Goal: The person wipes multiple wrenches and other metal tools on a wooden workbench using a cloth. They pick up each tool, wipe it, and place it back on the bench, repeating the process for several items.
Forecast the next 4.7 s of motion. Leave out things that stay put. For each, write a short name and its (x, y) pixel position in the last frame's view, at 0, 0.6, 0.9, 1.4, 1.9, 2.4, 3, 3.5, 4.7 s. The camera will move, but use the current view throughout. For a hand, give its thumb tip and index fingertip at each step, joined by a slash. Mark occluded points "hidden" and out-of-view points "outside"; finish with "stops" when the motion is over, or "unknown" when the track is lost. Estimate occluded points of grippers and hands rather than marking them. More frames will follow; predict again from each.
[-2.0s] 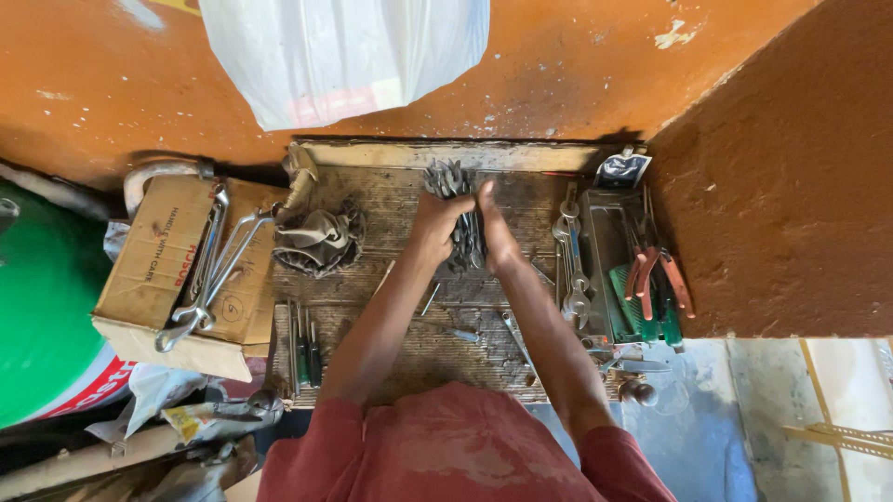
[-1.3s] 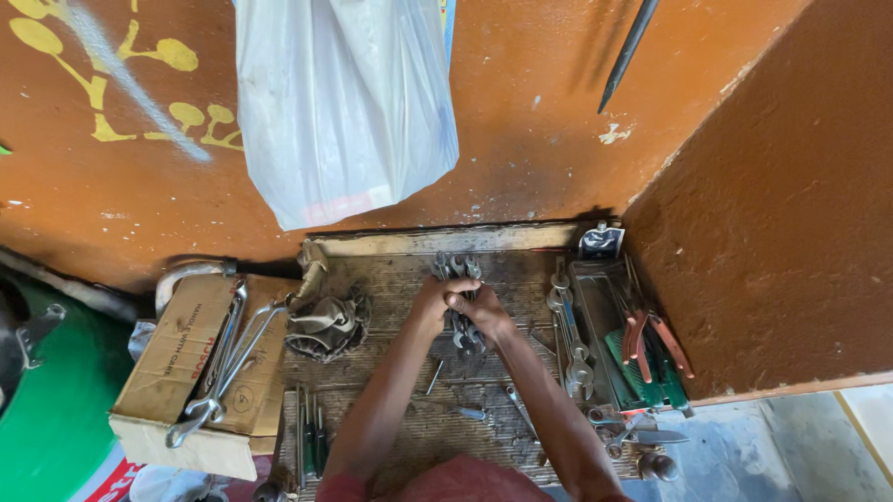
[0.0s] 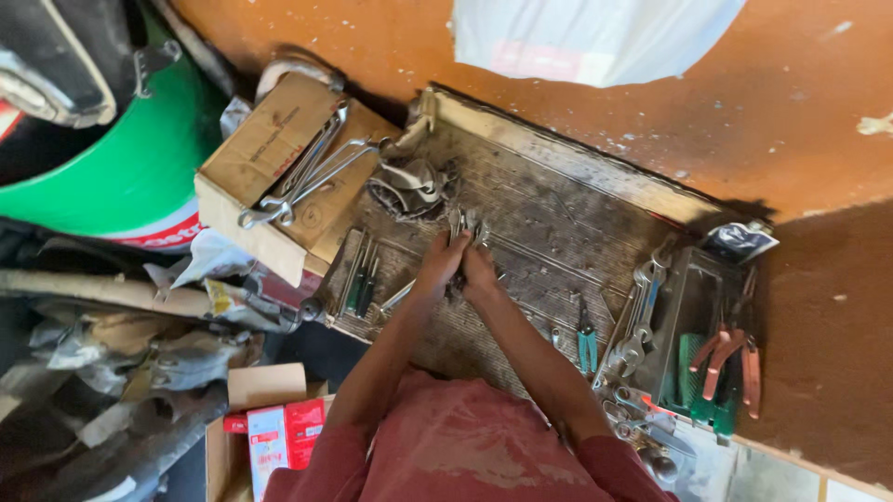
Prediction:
bunch of steel wrenches: (465, 244) (421, 250) (418, 240) (420, 249) stops
short thin metal bit: (493, 285) (493, 285) (493, 285) (535, 235) (599, 158) (615, 230) (616, 200) (624, 224) hidden
small steel socket: hidden hidden hidden hidden (591, 187) (639, 200) (604, 202) (604, 222) hidden
left hand: (466, 230)/(466, 238) (422, 226)/(417, 238) (443, 229)/(400, 202) (502, 284)/(502, 276) (589, 169)/(589, 149) (593, 209)/(611, 209) (599, 188)/(604, 180) (608, 209)/(626, 196) (614, 270)/(614, 247)
right hand: (461, 237)/(455, 236) (418, 237)/(418, 244) (482, 229)/(479, 223) (547, 245)/(554, 220) (589, 200)/(591, 195) (621, 199)/(623, 194) (594, 209)/(597, 200) (606, 221)/(605, 204) (664, 420)/(677, 419)

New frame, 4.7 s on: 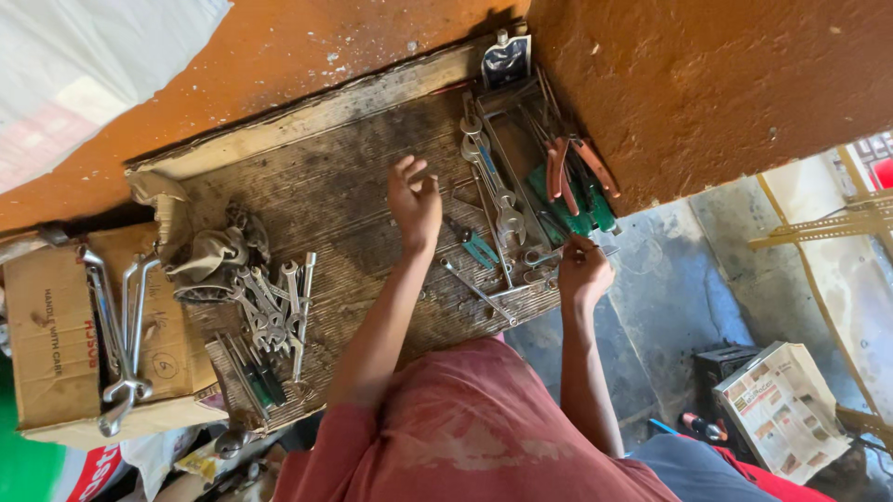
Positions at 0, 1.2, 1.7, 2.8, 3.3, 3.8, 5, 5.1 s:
short thin metal bit: hidden (366, 91) (383, 119) hidden hidden hidden hidden hidden
T-handle socket wrench: (493, 234) (493, 234) (493, 234) (492, 234) (458, 192) (388, 138) (560, 134) (558, 133)
long ring spanner: (479, 291) (479, 291) (479, 291) (460, 284) (379, 322) (379, 322) (396, 300) (392, 312)
left hand: (430, 174)/(413, 156) (385, 108)/(376, 92) (385, 103)/(387, 89) (451, 251)/(443, 233) (437, 193)/(444, 187) (388, 145)/(399, 123) (400, 311)/(386, 292) (397, 307)/(384, 280)
right hand: (570, 246)/(578, 237) (393, 110)/(381, 94) (411, 143)/(407, 133) (499, 268)/(503, 258) (527, 164)/(531, 142) (404, 219)/(404, 229) (591, 166)/(605, 186) (595, 162)/(611, 175)

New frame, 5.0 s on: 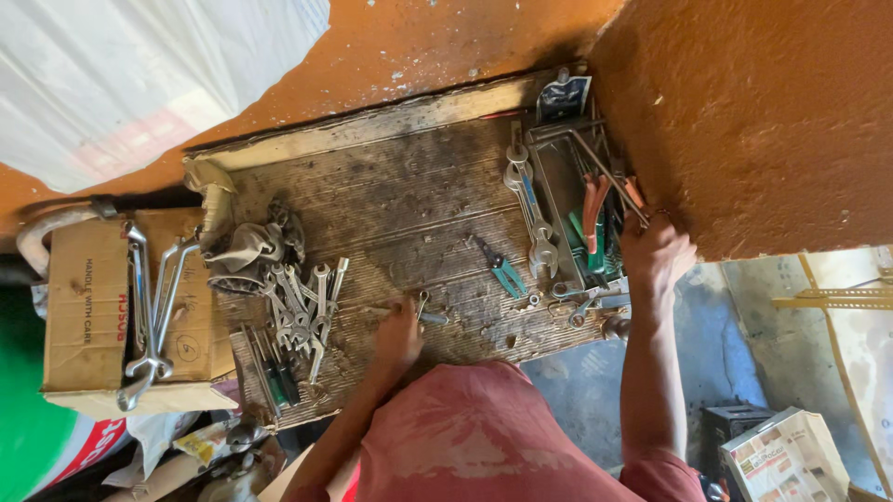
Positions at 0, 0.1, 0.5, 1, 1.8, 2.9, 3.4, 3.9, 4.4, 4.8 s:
dirty patterned cloth: (254, 251) (254, 251) (254, 251) (254, 251) (254, 251) (254, 251) (254, 251) (235, 227) (228, 221) (323, 271)
T-handle socket wrench: (606, 173) (605, 172) (570, 165) stops
long ring spanner: (417, 312) (411, 324) (444, 201) (441, 192) (263, 251) hidden hidden hidden hidden hidden
left hand: (421, 325)/(410, 304) (418, 320)/(409, 292) (443, 192)/(437, 178) (431, 183)/(433, 155) (267, 281)/(261, 275) (391, 175)/(393, 146) (426, 188)/(420, 141) (218, 204)/(213, 194) (277, 235)/(272, 217) (326, 239)/(299, 210)
right hand: (635, 210)/(647, 231) (642, 208)/(656, 222) (492, 223)/(488, 212) (453, 223)/(455, 207) (361, 303)/(351, 286) (405, 166)/(397, 142) (460, 172)/(405, 159) (436, 200)/(409, 181) (318, 180)/(268, 183) (349, 231)/(315, 218)

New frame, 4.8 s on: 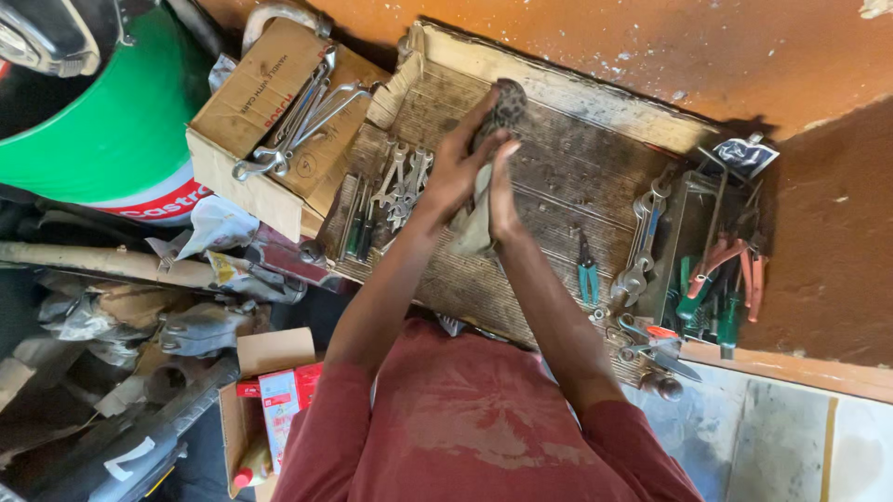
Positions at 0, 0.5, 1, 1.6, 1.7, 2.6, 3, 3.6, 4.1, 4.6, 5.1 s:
dirty patterned cloth: (488, 160) (448, 182) (513, 134) (384, 17) (428, 60) (480, 116) (514, 212) (483, 196) (479, 131) (455, 149) (512, 152)
blue-handled blade: (498, 261) (493, 253) (512, 226) (557, 163) (599, 164) (605, 231) (670, 363) (662, 355) stops
green-handled snips: (586, 272) (586, 272) (586, 272) (586, 272) (586, 272) (586, 272) (586, 272) (588, 269) (560, 114) (549, 124) hidden
left hand: (503, 140)/(498, 106) (410, 136)/(423, 137) (458, 59)/(520, 78) outside outside outside/(483, 15) (499, 109)/(529, 141) (464, 106)/(495, 124) (438, 26)/(478, 44) (422, 70)/(454, 74) (494, 71)/(519, 89)
right hand: (512, 152)/(481, 132) (494, 264)/(497, 245) (510, 148)/(527, 141) (565, 184)/(569, 196) (617, 177)/(599, 194) (591, 258)/(595, 258) (643, 348)/(648, 347) (577, 277)/(598, 272) (536, 148)/(538, 131) (562, 127)/(531, 137) (689, 236)/(697, 248)

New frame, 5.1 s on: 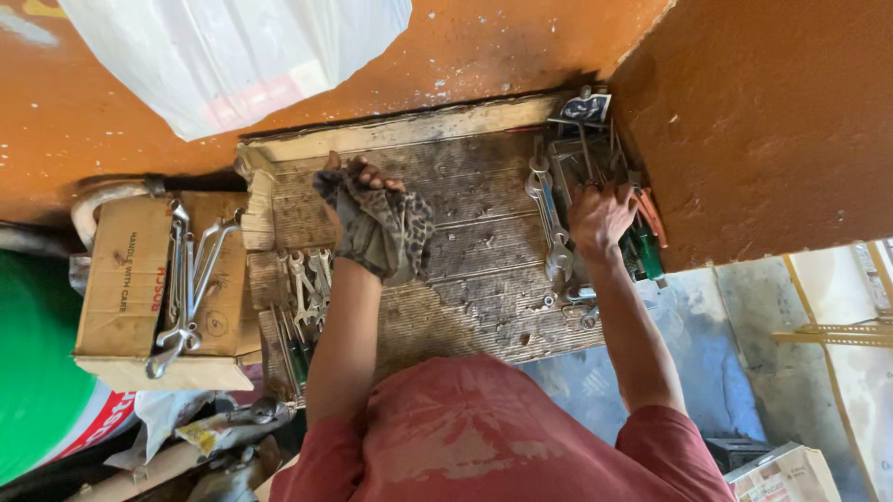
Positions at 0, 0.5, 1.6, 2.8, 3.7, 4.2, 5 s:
dirty patterned cloth: (382, 226) (367, 238) (362, 218) (398, 230) (435, 170) (415, 221) (425, 262)
small open-ended wrench: hidden hidden hidden (292, 212) (360, 195) (382, 187) (306, 188)
left hand: (329, 154)/(359, 162) (301, 181)/(333, 180) (376, 231)/(383, 221) (311, 214)/(314, 209) (389, 214)/(370, 189) (379, 182)/(367, 169) (255, 124)/(266, 141)
right hand: (578, 191)/(590, 197) (560, 186)/(568, 186) (390, 240)/(363, 188) (398, 183)/(386, 174) (464, 122)/(431, 108) (395, 192)/(394, 183) (411, 239)/(410, 235)

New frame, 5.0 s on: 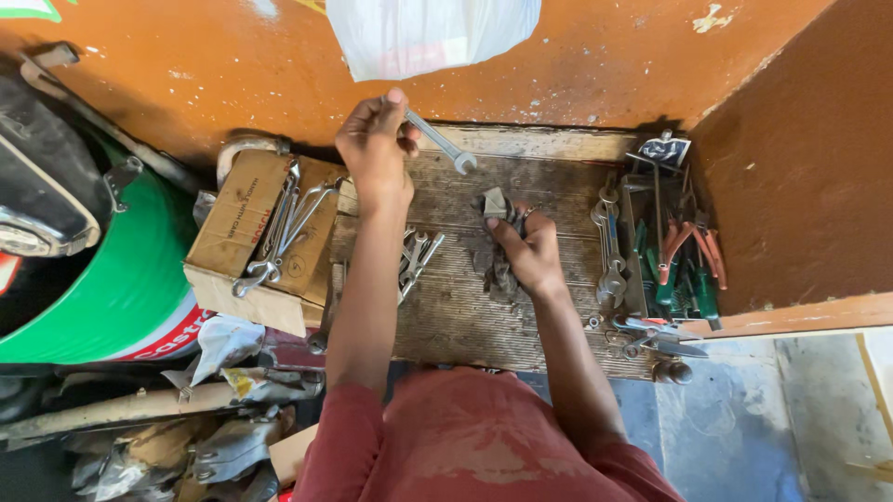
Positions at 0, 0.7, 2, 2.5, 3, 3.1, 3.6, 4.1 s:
dirty patterned cloth: (500, 244) (532, 188) (552, 191) (504, 164) (513, 159) (518, 165) (561, 139) (505, 184)
small open-ended wrench: (437, 139) (507, 208) (512, 237) stops
small open-ended wrench: hidden hidden hidden (473, 114) (527, 110) (534, 120) (512, 190) (525, 123)
left hand: (403, 95)/(406, 110) (499, 212)/(502, 205) (409, 258)/(395, 242) (471, 154)/(469, 123) (500, 153)/(500, 140) (500, 162)/(500, 154) (490, 207)/(495, 201) (488, 159)/(487, 152)
right hand: (492, 220)/(491, 218) (549, 161)/(539, 172) (562, 157)/(564, 162) (534, 139)/(520, 127) (519, 144)/(506, 136) (518, 139)/(506, 142) (592, 94)/(568, 101) (519, 135)/(503, 150)

